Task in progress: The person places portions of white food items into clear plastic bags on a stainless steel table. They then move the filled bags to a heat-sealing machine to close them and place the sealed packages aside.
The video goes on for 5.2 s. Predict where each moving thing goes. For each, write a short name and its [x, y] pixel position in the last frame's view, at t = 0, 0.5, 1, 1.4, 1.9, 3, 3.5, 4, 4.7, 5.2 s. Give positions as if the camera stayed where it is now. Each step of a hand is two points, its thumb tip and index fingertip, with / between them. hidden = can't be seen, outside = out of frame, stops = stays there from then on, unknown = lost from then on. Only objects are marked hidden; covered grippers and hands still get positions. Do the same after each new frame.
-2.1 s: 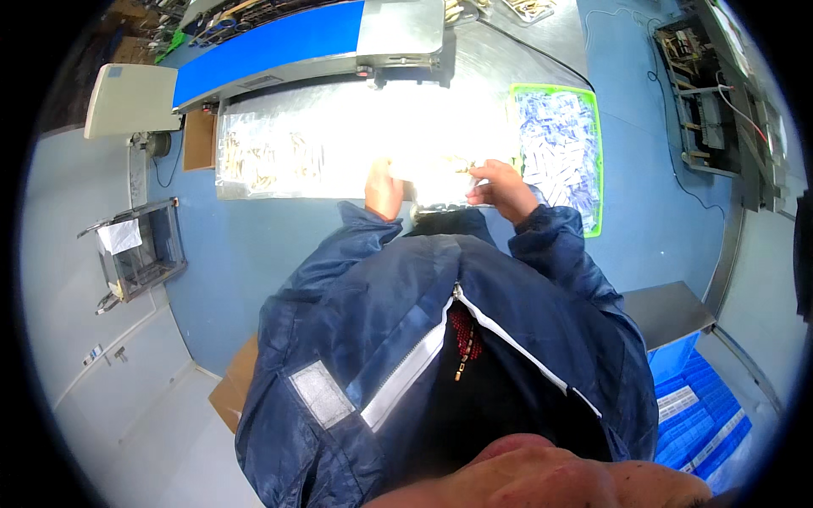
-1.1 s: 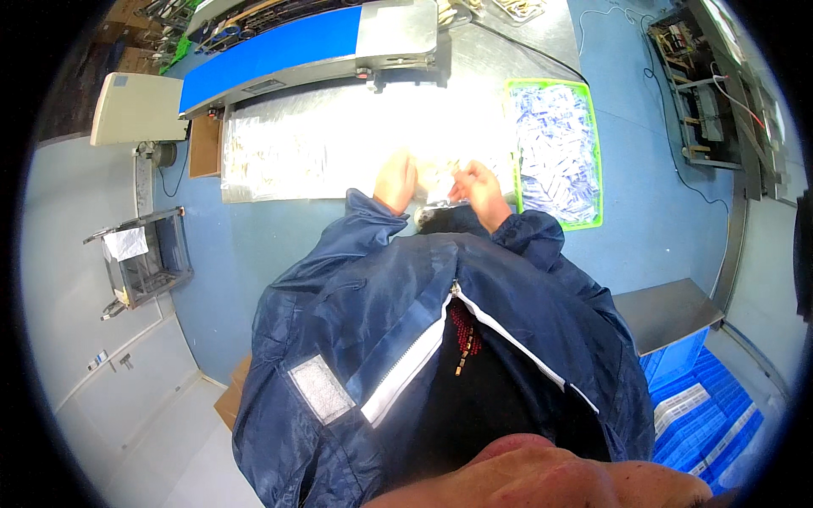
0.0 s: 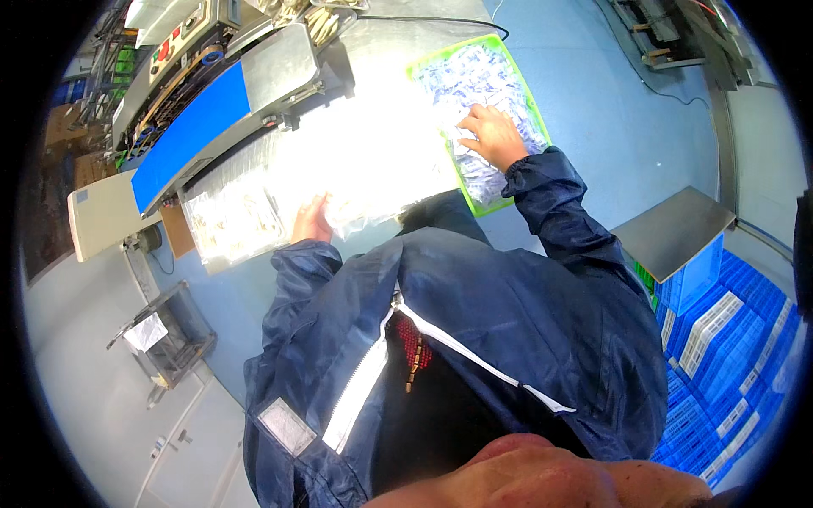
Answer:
clear tray of white food sticks: [367, 197] [368, 197] [365, 196] [359, 201] [336, 211] [326, 221] [292, 203] stops
clear plastic bag: [373, 196] [374, 195] [371, 194] [365, 199] [343, 208] [332, 215] [290, 197] stops
small white and blue sachet: hidden hidden hidden [447, 70] [382, 145] [348, 176] hidden hidden hidden hidden
clear plastic bag: hidden hidden hidden hidden hidden hidden [380, 132] [350, 170] [327, 184] [324, 166]
left hand: [320, 192]/[326, 188] [324, 194]/[331, 191] [322, 198]/[329, 195] [314, 205]/[322, 199] [298, 216]/[314, 200] [313, 229]/[324, 211] [298, 245]/[296, 249] [347, 152]/[340, 140] [319, 207]/[316, 203] [315, 186]/[317, 188]
right hand: [466, 135]/[467, 125] [454, 77]/[465, 73] [449, 80]/[459, 80] [445, 71]/[459, 70] [388, 141]/[389, 137] [357, 162]/[354, 164] [372, 99]/[381, 94] [330, 136]/[339, 149] [406, 2]/[410, 9] [440, 2]/[439, 4]

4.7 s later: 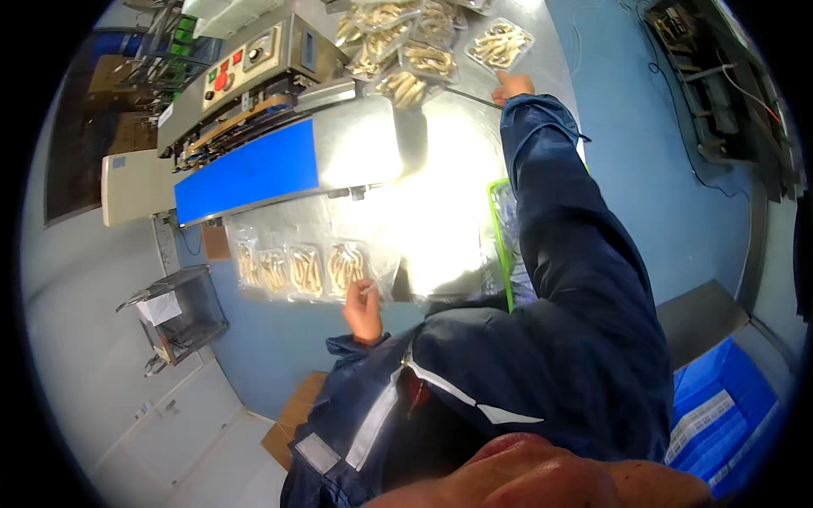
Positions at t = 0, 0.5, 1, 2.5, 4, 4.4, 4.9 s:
clear plastic bag: [386, 264] [388, 248] [405, 276] [422, 288] [425, 283] [432, 285] [418, 304]
clear tray of white food sticks: [499, 46] [518, 87] [431, 315] [416, 299] [418, 287] [423, 290] [407, 308]
small white and blue sachet: hidden hidden hidden hidden [544, 203] [473, 275] [427, 302]
left hand: [375, 286]/[372, 280] [376, 267]/[376, 267] [397, 266]/[390, 264] [461, 309]/[466, 305] [383, 277]/[391, 267] [380, 290]/[398, 275] [373, 301]/[388, 281]
right hand: [501, 76]/[503, 84] [549, 118]/[545, 115] [481, 294]/[473, 290] [471, 278]/[463, 265] [542, 203]/[549, 203] [469, 285]/[475, 275] [429, 309]/[424, 299]

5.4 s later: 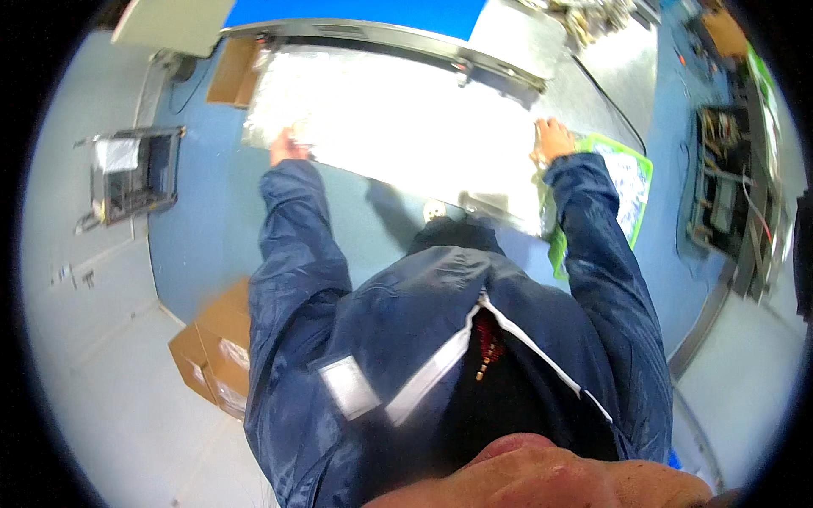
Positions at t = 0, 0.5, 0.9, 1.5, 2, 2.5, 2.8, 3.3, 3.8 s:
clear plastic bag: [508, 171] [539, 172] [514, 182] [452, 182] [473, 174] [493, 170] [497, 186] [503, 186] [510, 208]
clear tray of white food sticks: hidden hidden hidden outside outside [524, 204] [526, 202] [514, 193] [516, 212]
left hand: [283, 129]/[289, 123] [397, 132]/[401, 125] [516, 152]/[512, 146] [436, 171]/[432, 168] [453, 165]/[448, 161] [494, 151]/[485, 145] [494, 183]/[495, 170] [535, 206]/[545, 197] [503, 165]/[501, 149]
right hand: [535, 144]/[540, 126] [558, 147]/[561, 146] [539, 155]/[543, 165] outside [645, 23]/[637, 22] [564, 226]/[552, 230] [546, 221]/[541, 222] [545, 204]/[538, 212] [555, 240]/[547, 241]

